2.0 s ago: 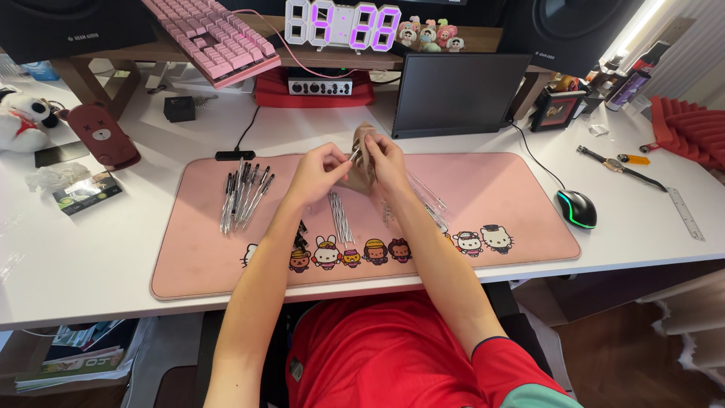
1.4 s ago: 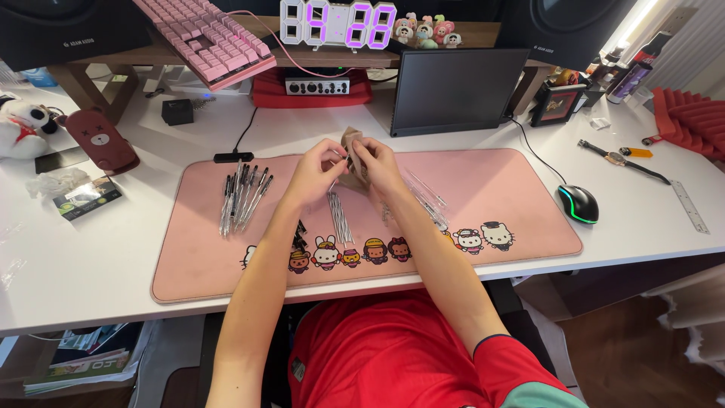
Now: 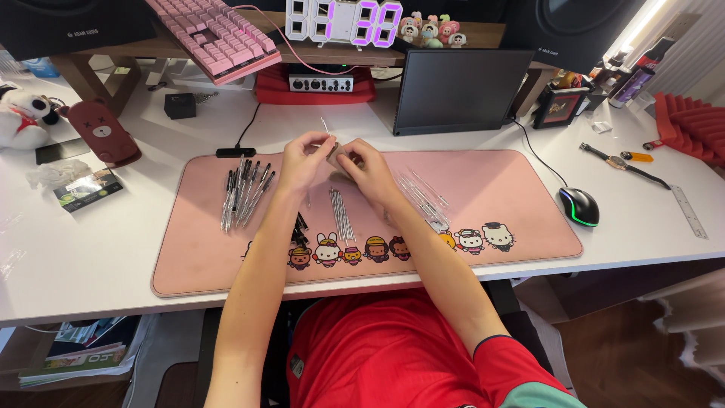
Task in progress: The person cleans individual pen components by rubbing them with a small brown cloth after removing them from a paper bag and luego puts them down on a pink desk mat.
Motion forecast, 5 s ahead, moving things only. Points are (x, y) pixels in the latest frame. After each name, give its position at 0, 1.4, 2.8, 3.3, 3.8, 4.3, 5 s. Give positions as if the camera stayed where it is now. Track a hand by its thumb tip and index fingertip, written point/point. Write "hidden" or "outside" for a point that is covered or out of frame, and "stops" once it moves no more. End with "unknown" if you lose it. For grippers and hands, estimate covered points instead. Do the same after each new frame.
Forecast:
small brown cloth: (339, 162) (332, 162) (329, 162) (335, 162) (349, 164) (350, 172) (350, 172)
thin pen ink refill: (328, 133) (320, 134) (324, 136) (308, 129) (301, 127) (323, 140) (356, 133)
left hand: (335, 138)/(332, 135) (324, 131)/(321, 131) (328, 134)/(325, 134) (304, 124)/(304, 127) (292, 117)/(293, 122) (318, 130)/(316, 131) (313, 159)/(297, 159)
right hand: (338, 157)/(338, 156) (338, 154)/(337, 156) (338, 154)/(336, 157) (339, 153)/(338, 154) (362, 134)/(365, 133) (348, 143)/(338, 140) (361, 137)/(352, 133)

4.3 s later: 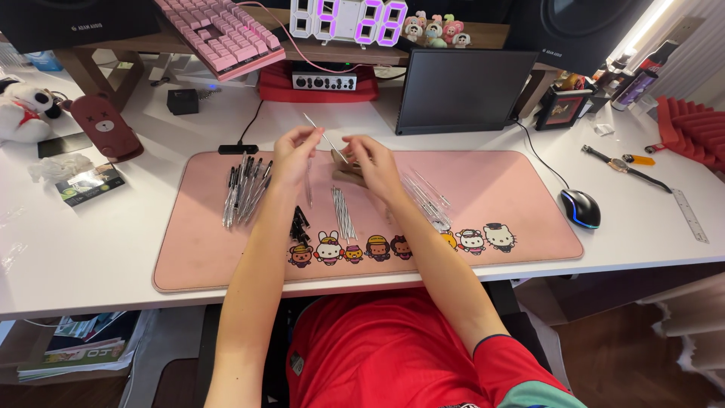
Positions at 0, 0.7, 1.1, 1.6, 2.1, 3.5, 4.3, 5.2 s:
thin pen ink refill: (326, 138) (357, 132) (371, 135) (383, 134) (388, 135) (384, 133) (365, 141) (335, 163)
clear pen barrel: (308, 189) (308, 189) (308, 187) (337, 164) (345, 174) (340, 172) (340, 171) (333, 166)
left hand: (322, 128)/(320, 129) (316, 157)/(300, 156) (313, 170)/(301, 170) (345, 152)/(352, 157) (352, 168)/(358, 174) (350, 161)/(355, 168) (350, 161)/(356, 167) (346, 151)/(350, 158)
right hand: (352, 142)/(341, 139) (365, 135)/(356, 131) (368, 133)/(365, 124) (396, 122)/(397, 111) (406, 123)/(416, 114) (405, 121)/(415, 114) (377, 129)/(385, 115) (359, 138)/(357, 132)

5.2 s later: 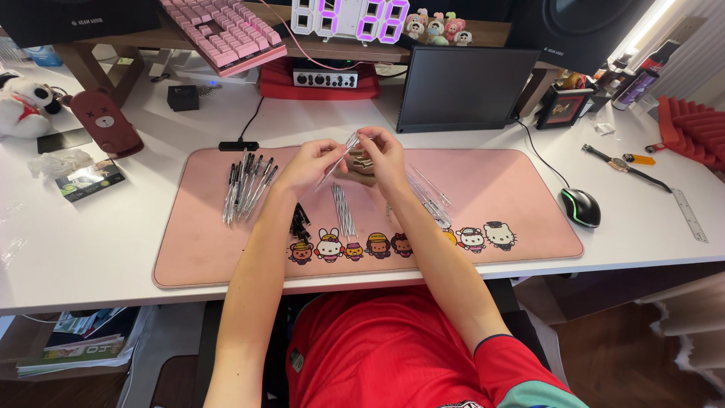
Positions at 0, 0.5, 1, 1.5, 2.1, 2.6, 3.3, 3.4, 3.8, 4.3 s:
small brown cloth: (360, 168) (360, 168) (360, 168) (360, 168) (360, 168) (360, 168) (360, 168) (360, 168) (344, 164) (354, 151)
thin pen ink refill: (339, 161) (344, 164) (344, 164) (314, 188) stops
clear pen barrel: (336, 164) (344, 164) (344, 164) (314, 188) stops
black pen cap: hidden hidden hidden hidden hidden (307, 200) (331, 132) (328, 131) (327, 132) (346, 142)
left hand: (348, 149)/(351, 156) (350, 150)/(353, 157) (353, 152)/(353, 154) (325, 170)/(312, 170) (306, 136)/(299, 150) (303, 129)/(297, 146) (339, 137)/(338, 133) (334, 136)/(333, 133) (332, 138)/(324, 134) (349, 146)/(345, 142)
right hand: (360, 137)/(358, 130) (355, 139)/(352, 129) (354, 140)/(350, 129) (351, 143)/(352, 141) (310, 217)/(313, 209) (312, 207)/(324, 206) (334, 151)/(333, 149) (333, 150)/(333, 148) (348, 157)/(350, 151) (357, 131)/(358, 131)

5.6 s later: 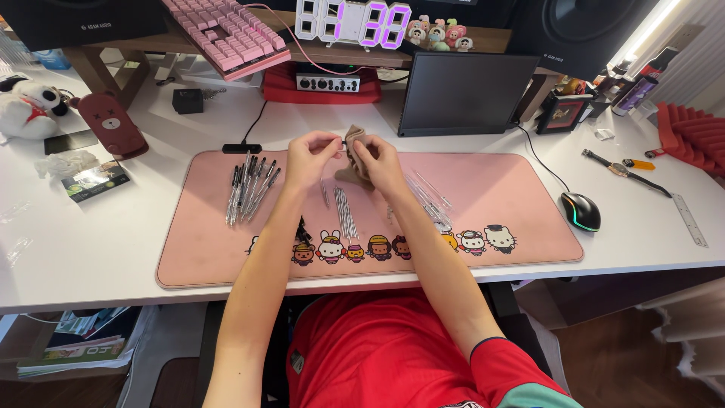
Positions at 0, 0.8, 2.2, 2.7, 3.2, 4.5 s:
left hand: (342, 141)/(340, 137) (342, 137)/(341, 133) (335, 133)/(338, 128) (348, 147)/(340, 140) (354, 157)/(349, 150) (352, 149)/(352, 160)

